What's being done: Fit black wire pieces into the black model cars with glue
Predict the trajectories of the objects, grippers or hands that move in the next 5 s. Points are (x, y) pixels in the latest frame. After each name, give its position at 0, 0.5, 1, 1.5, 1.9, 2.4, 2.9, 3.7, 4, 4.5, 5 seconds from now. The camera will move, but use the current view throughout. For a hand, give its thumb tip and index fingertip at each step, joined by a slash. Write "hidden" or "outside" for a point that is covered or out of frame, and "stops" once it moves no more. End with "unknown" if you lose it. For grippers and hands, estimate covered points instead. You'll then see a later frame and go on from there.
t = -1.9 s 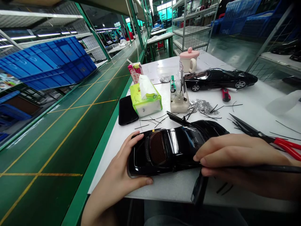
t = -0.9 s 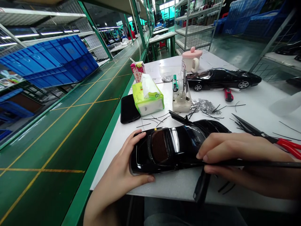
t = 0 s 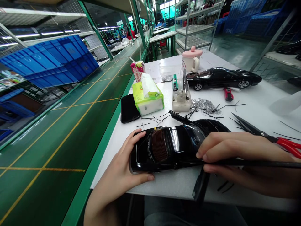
black tweezers: (252, 163) (250, 163) (249, 163) (250, 163) (252, 163) (253, 164) (253, 164) (251, 164) (252, 165) (250, 178) (249, 178)
right hand: (207, 169)/(211, 171) (207, 170)/(209, 171) (206, 170)/(210, 173) (206, 170)/(209, 171) (206, 170)/(212, 171) (207, 170)/(213, 172) (207, 169)/(212, 172) (207, 171)/(211, 173) (209, 171)/(212, 174) (216, 175)/(209, 179) (217, 174)/(210, 179)

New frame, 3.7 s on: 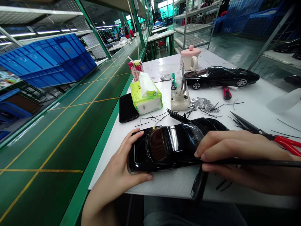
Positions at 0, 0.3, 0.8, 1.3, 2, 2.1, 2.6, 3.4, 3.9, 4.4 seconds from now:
black tweezers: (249, 162) (250, 163) (248, 177) (247, 177) (245, 177) (246, 172) (257, 169) (255, 175) (246, 147) (244, 145)
right hand: (205, 170)/(209, 172) (207, 170)/(210, 173) (214, 174)/(207, 178) (215, 173)/(208, 178) (219, 180)/(200, 177) (213, 178)/(198, 174) (209, 175)/(203, 177) (210, 175)/(200, 176) (203, 165)/(200, 164) (204, 164)/(202, 161)

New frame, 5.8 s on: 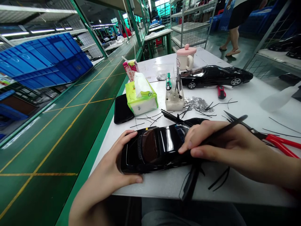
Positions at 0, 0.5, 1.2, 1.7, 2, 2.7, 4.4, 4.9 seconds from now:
black model car with open doors: (167, 146) (144, 146) (148, 145) (148, 145) (148, 145) (156, 150) (156, 153) (156, 153)
black tweezers: (216, 134) (243, 117) (221, 112) (206, 124) (200, 129) hidden (213, 135) (213, 135)
thin black wire piece: hidden hidden (147, 165) (146, 168) (146, 174) (148, 184) hidden (159, 157)
left hand: (145, 177)/(137, 133) (120, 174)/(110, 141) (133, 164)/(142, 166) (134, 164)/(138, 165) (133, 167)/(135, 167) (138, 170)/(139, 169) unknown
right hand: (189, 154)/(190, 154) (196, 135)/(196, 135) (203, 118)/(199, 120) (208, 118)/(210, 125) (201, 131)/(201, 133) (193, 189)/(172, 126) (180, 97)/(182, 94) (168, 128)/(179, 132)

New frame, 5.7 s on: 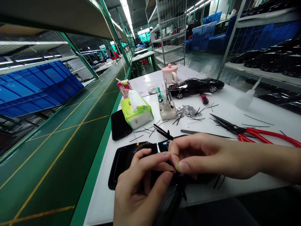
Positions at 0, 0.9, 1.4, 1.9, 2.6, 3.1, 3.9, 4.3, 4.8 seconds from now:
thin black wire piece: (173, 172) (176, 174) (175, 172) (176, 173) (175, 178) (177, 179) (174, 183) (166, 182) (165, 183)
left hand: (169, 168)/(171, 156) (171, 169)/(172, 158) (169, 169)/(172, 158) (171, 169)/(171, 154) (171, 177)/(168, 152) (163, 176)/(171, 161) (158, 181)/(164, 187) (149, 181)/(157, 181) (148, 181)/(155, 181)
right hand: (173, 172)/(179, 174) (171, 173)/(179, 174) (174, 174)/(178, 169) (180, 180)/(184, 178) (181, 184)/(184, 184) (186, 184)/(190, 184) (184, 189)/(195, 184) (188, 192)/(198, 186) (194, 200)/(204, 194)

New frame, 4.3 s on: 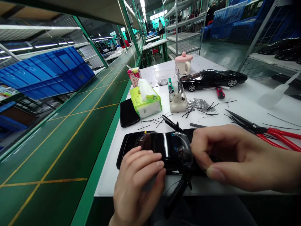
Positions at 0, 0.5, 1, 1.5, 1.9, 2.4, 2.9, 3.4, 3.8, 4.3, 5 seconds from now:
black model car with open doors: (167, 151) (165, 151) (160, 150) (157, 150) (158, 149) (163, 147) (164, 147) (166, 148) (164, 152) stops
thin black wire piece: (171, 169) (169, 170) (161, 170) hidden hidden hidden hidden hidden hidden (172, 178) (175, 174)
left hand: (154, 166)/(163, 166) (152, 166)/(161, 167) (153, 167)/(158, 172) (152, 166)/(155, 161) (156, 167)/(159, 160) (157, 162)/(160, 157) (157, 163)/(161, 157) (158, 164)/(161, 158) (154, 171)/(161, 165) (161, 177)/(171, 181) (163, 173)/(165, 186)
right hand: (196, 180)/(208, 176) (202, 188)/(214, 184) (167, 168)/(161, 164) (174, 177)/(168, 175) (175, 175)/(171, 173) (190, 171)/(176, 171) (193, 173)/(187, 176) (198, 176)/(194, 176) (190, 175)/(184, 189) (182, 173)/(177, 179) (179, 167)/(176, 176)

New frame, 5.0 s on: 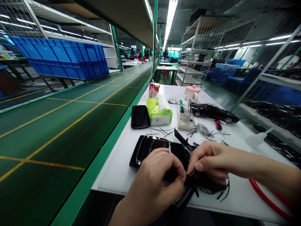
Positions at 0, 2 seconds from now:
thin black wire piece: (189, 175) (185, 170)
left hand: (177, 173)/(182, 181) (172, 166)/(171, 176)

